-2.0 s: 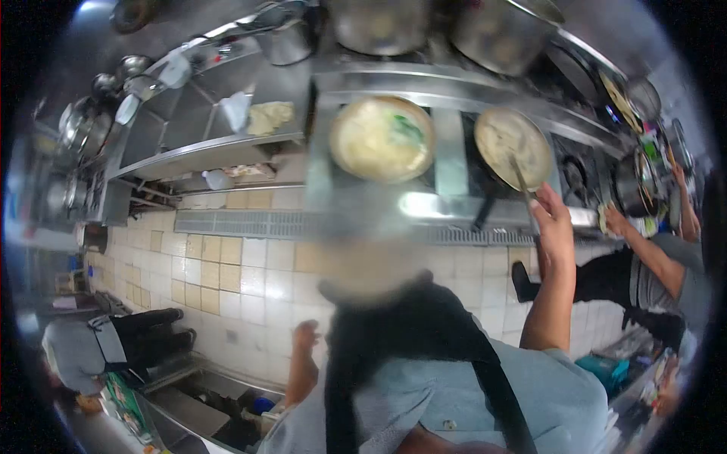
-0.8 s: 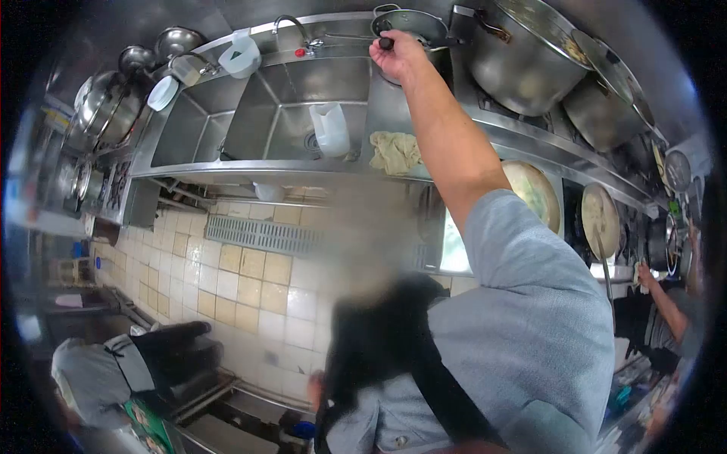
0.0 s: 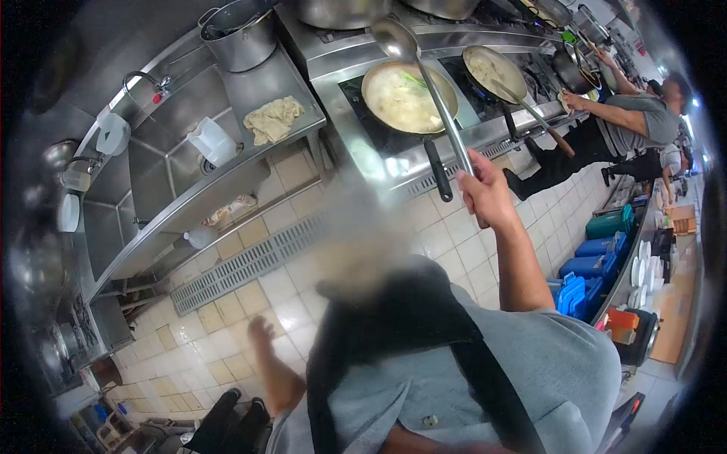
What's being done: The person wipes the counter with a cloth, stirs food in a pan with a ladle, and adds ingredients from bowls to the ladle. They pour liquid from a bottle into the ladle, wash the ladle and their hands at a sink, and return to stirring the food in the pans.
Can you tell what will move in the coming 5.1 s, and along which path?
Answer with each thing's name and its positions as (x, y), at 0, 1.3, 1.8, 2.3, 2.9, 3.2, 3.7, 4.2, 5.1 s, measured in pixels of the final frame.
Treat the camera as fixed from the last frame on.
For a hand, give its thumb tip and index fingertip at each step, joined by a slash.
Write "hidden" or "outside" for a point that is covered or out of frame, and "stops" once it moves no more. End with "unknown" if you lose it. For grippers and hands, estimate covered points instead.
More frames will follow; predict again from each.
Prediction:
steel ladle with wooden handle: (443, 113) (482, 124) (477, 128) (490, 115) (494, 130) (490, 131) (482, 130) (486, 133) (496, 140)
left hand: (259, 316)/(259, 313) (344, 298)/(342, 297) (346, 301)/(346, 300) (346, 306)/(348, 303) (349, 293)/(348, 292) (349, 300)/(350, 298) (351, 297)/(350, 296) (346, 276)/(342, 276) (393, 115)/(387, 105)
right hand: (460, 172)/(457, 153) (498, 159)/(487, 151) (493, 145)/(482, 146) (505, 147)/(500, 127) (514, 154)/(499, 150) (511, 154)/(496, 150) (500, 152)/(490, 151) (505, 160)/(491, 154) (518, 178)/(499, 169)

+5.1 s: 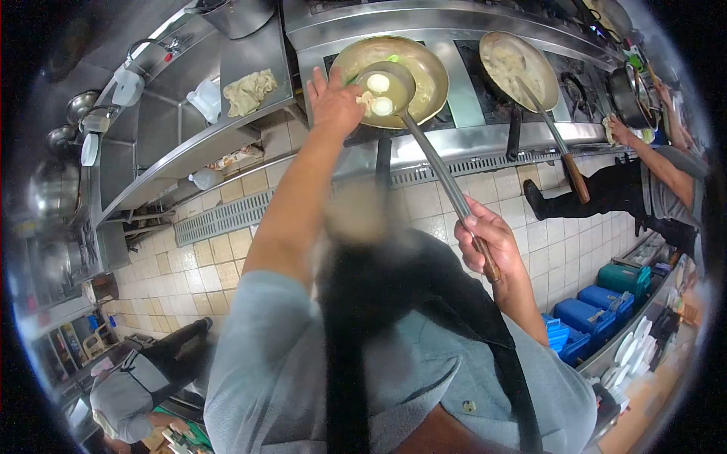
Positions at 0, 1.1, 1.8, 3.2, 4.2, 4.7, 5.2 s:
steel ladle with wooden handle: (434, 161) (453, 145) (428, 105) (222, 1) stops
crumpled pale yellow cloth: (249, 92) (249, 92) (249, 92) (249, 92) (249, 92) (249, 87) (287, 25)
left hand: (360, 101)/(358, 89) (280, 209)/(278, 210) (289, 269)/(291, 267) (261, 272)/(265, 271) (300, 201)/(294, 205) (264, 83)/(245, 77) (284, 20)/(279, 15)
right hand: (472, 215)/(457, 194) (490, 189)/(473, 174) (444, 174)/(448, 138) (211, 144)/(213, 121) (541, 250)/(540, 239) (541, 269)/(542, 266) (624, 211)/(624, 204)

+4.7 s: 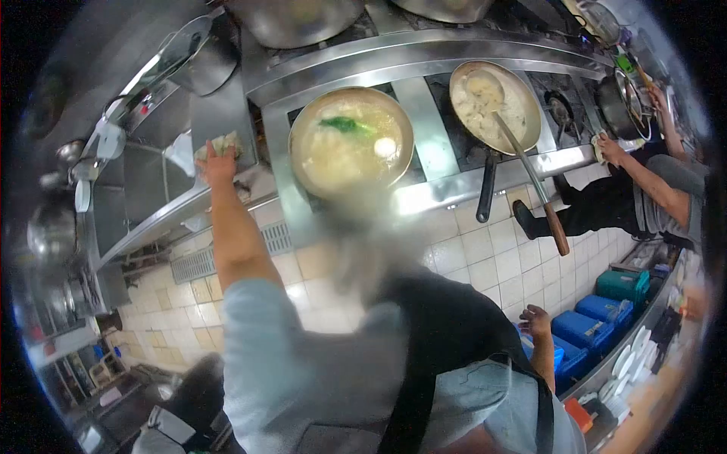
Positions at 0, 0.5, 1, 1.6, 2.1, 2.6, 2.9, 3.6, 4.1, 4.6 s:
crumpled pale yellow cloth: (219, 149) (239, 93) (583, 55) (523, 67) (404, 75) (434, 154) (449, 162) (512, 180) (322, 230) (233, 171)
left hand: (232, 144)/(214, 139) (233, 90)/(228, 84) (580, 79)/(582, 40) (286, 364)/(282, 359) (336, 350)/(327, 345) (360, 301)/(350, 289) (451, 234)/(451, 205) (507, 209)/(504, 183) (320, 241)/(313, 231) (218, 186)/(200, 178)
right hand: (524, 308)/(527, 302) (610, 251)/(612, 242) (566, 61)/(566, 46) (503, 63)/(504, 62) (402, 91)/(403, 87) (441, 186)/(444, 182) (487, 184)/(481, 154) (584, 226)/(582, 208) (558, 210)/(549, 199) (536, 199)/(524, 192)

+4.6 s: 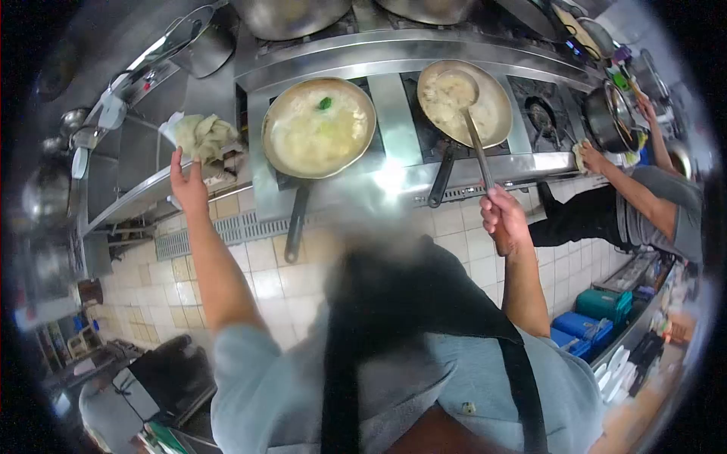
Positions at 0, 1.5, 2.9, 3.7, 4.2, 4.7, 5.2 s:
steel ladle with wooden handle: (479, 157) (512, 156) (518, 178) (537, 152) (532, 161) (519, 158) (514, 171)
crumpled pale yellow cloth: (204, 137) (224, 131) stops
left hand: (195, 154)/(181, 146) (351, 309)/(347, 305) (356, 304)/(352, 297) (357, 279)/(351, 277) (361, 295)/(354, 291) (360, 288)/(354, 288) (353, 298)/(347, 291)
right hand: (493, 189)/(482, 182) (520, 191)/(517, 172) (548, 197)/(535, 193) (550, 212)/(551, 183) (543, 207)/(541, 182) (530, 197)/(527, 175) (545, 202)/(532, 192)

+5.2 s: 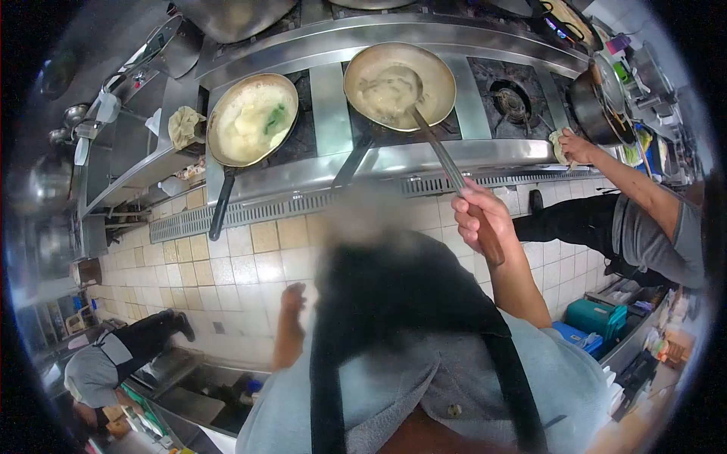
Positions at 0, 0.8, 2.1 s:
steel ladle with wooden handle: (438, 152) (413, 139) (472, 144)
left hand: (304, 285)/(300, 278) (286, 308)/(288, 306) (321, 274)/(321, 270)
right hand: (469, 186)/(454, 175) (418, 168)/(417, 160) (477, 194)/(480, 167)

